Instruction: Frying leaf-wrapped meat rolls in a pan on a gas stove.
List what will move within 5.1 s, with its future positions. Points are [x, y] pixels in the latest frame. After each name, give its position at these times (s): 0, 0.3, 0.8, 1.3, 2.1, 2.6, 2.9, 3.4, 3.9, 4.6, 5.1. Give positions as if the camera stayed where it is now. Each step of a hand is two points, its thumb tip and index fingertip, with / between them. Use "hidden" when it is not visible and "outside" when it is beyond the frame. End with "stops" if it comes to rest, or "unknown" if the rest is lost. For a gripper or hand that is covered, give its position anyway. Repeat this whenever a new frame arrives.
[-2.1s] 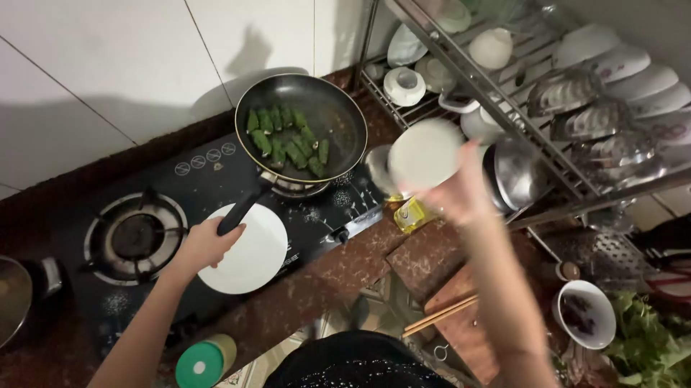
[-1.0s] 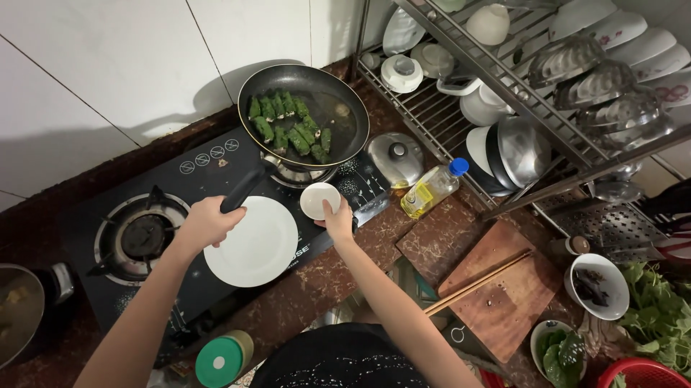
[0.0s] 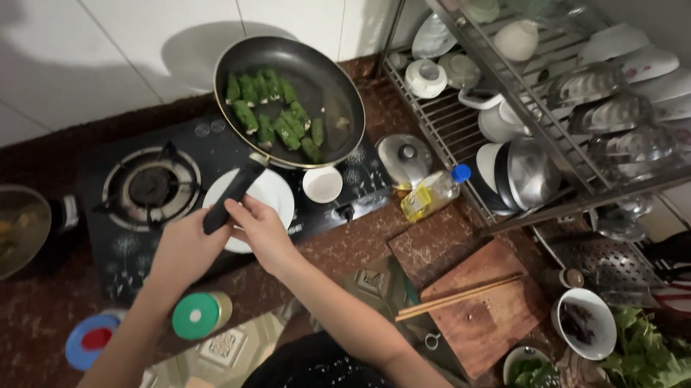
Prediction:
black frying pan: [289, 102] [276, 121] [267, 130] [266, 130] [283, 101] [302, 100] [294, 100] [284, 101] [288, 108] [290, 108] [288, 103]
pair of wooden chopsticks: [458, 297] [458, 297] [458, 297] [458, 297] [458, 297] [458, 297] [458, 297] [463, 297] [487, 302] [381, 171] [345, 141]
leaf-wrapped meat roll: [317, 131] [317, 131] [317, 131] [317, 131] [317, 131] [317, 131] [317, 131] [317, 131] [317, 131] [317, 131] [318, 91]
left hand: [228, 224]/[222, 218] [212, 254]/[203, 247] [199, 273]/[189, 258] [197, 277]/[189, 254] [252, 267]/[250, 247] [280, 264]/[276, 253] [280, 248]/[276, 238] [283, 234]/[280, 222] [285, 234]/[281, 227] [281, 234]/[278, 228] [280, 234]/[276, 227]
right hand: [233, 201]/[221, 200] [217, 234]/[204, 231] [203, 251]/[190, 244] [202, 253]/[189, 248] [235, 241]/[228, 234] [293, 240]/[282, 235] [418, 319]/[418, 272] [410, 322]/[411, 299] [466, 334]/[449, 312] [388, 182]/[389, 181] [347, 160]/[349, 157]

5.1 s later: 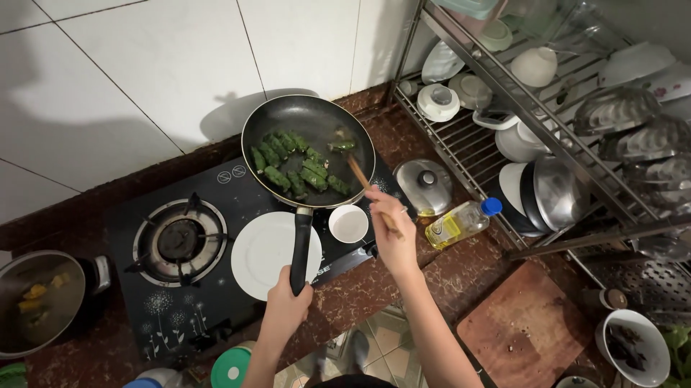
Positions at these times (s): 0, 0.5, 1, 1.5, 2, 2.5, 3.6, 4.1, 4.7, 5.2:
black frying pan: [308, 151] [307, 149] [307, 150] [318, 152] [323, 149] [307, 143] [300, 138] [298, 148] stops
pair of wooden chopsticks: [371, 192] [356, 171] [337, 165] [410, 210] [523, 380] [533, 373] [525, 368] stops
large metal spoon: hidden hidden hidden hidden hidden hidden outside [467, 358] [404, 221] [356, 174]
leaf-wrapped meat roll: [342, 145] [335, 142] [315, 157] stops
left hand: [309, 284]/[303, 277] [307, 283]/[301, 276] [306, 285]/[300, 278] [307, 285]/[300, 276] [300, 277]/[292, 268] [270, 264]/[267, 261] [268, 268]/[257, 260] [271, 281]/[258, 266] [274, 279]/[267, 270] [269, 285]/[259, 270]
right hand: [374, 208]/[376, 207] [360, 185]/[360, 185] [337, 187]/[337, 185] [409, 241]/[411, 246] outside outside/[482, 372] outside [492, 349]/[481, 343] [423, 267]/[430, 242] [380, 181]/[379, 181]

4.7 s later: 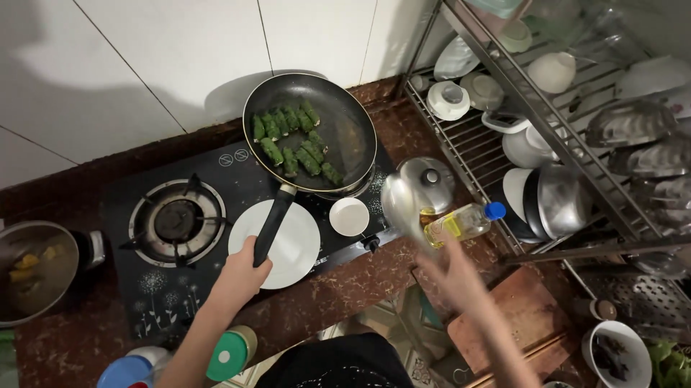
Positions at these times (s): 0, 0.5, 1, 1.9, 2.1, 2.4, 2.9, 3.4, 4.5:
large metal spoon: [404, 210] [359, 161] [353, 139] [356, 162] [362, 184] [369, 205] [369, 212] [364, 205] [347, 166]
right hand: [419, 257]/[428, 234] [382, 169]/[380, 169] [368, 153]/[369, 149] [387, 189]/[386, 180] [395, 210]/[392, 201] [401, 234]/[398, 225] [399, 239]/[395, 226] [416, 240]/[392, 216] [369, 165]/[372, 168]

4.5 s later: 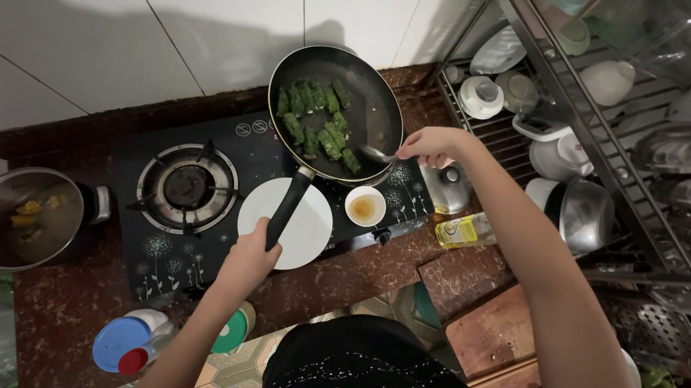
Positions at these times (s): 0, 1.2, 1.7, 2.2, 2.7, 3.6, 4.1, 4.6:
large metal spoon: [378, 154] [382, 167] [393, 207] [393, 204] [387, 160] [376, 110] [387, 177] [395, 208]
right hand: [402, 158]/[404, 161] [417, 198]/[412, 190] [424, 238]/[417, 227] [429, 237]/[419, 221] [419, 171]/[410, 171] [398, 142]/[394, 130] [425, 217]/[416, 199] [419, 247]/[414, 226]

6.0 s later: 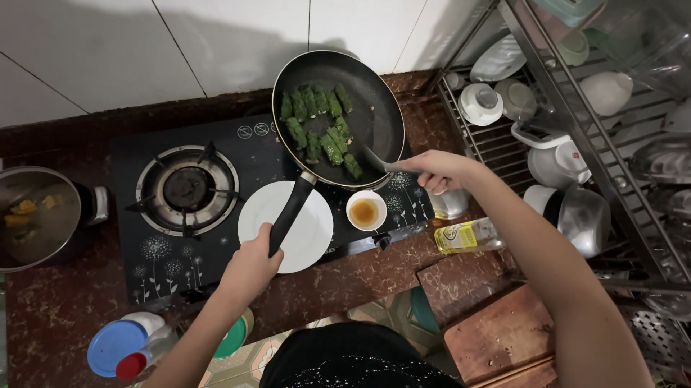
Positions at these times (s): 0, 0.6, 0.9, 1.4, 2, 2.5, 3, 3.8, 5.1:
black frying pan: [338, 119] [337, 120] [336, 119] [340, 122] [340, 124] [345, 132] [359, 127] [373, 121] [373, 117]
large metal spoon: [376, 161] [375, 107] [371, 123] [393, 205] [394, 212] [393, 208] [385, 211] [383, 208] [399, 208]
left hand: [279, 252]/[271, 232] [280, 255]/[272, 236] [278, 253]/[270, 234] [277, 253]/[269, 236] [275, 254]/[268, 233] [291, 261]/[286, 250] [316, 259]/[313, 246] [330, 246]/[316, 233] [357, 210]/[353, 202]
right hand: [400, 169]/[389, 171] [396, 138]/[389, 125] [401, 162]/[392, 147] [426, 243]/[414, 223] [426, 250]/[416, 230] [430, 245]/[420, 226] [441, 256]/[415, 231] [430, 254]/[417, 228] [414, 252]/[418, 234]

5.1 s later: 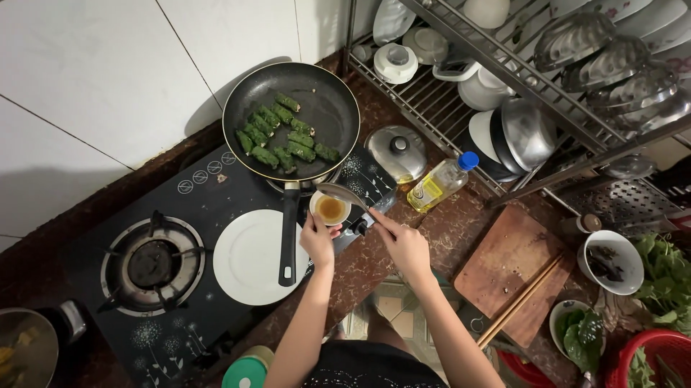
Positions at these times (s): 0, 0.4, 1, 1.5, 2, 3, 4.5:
small white bowl: [329, 207] [340, 205] [470, 247] [529, 253] [539, 245] [670, 235] [670, 235]
large metal spoon: [343, 194] [350, 193] [461, 237] [510, 246] [510, 234] outside hidden
left hand: [315, 212]/[312, 206] [321, 207]/[322, 200] [419, 236]/[417, 229] [462, 236]/[465, 233] [457, 227]/[456, 222] [461, 247]/[458, 249] [501, 238]/[499, 229]
right hand: [375, 227]/[372, 209] [381, 226]/[378, 210] [486, 284]/[489, 265] [533, 287]/[532, 267] [527, 276]/[529, 256] outside [689, 288]/outside

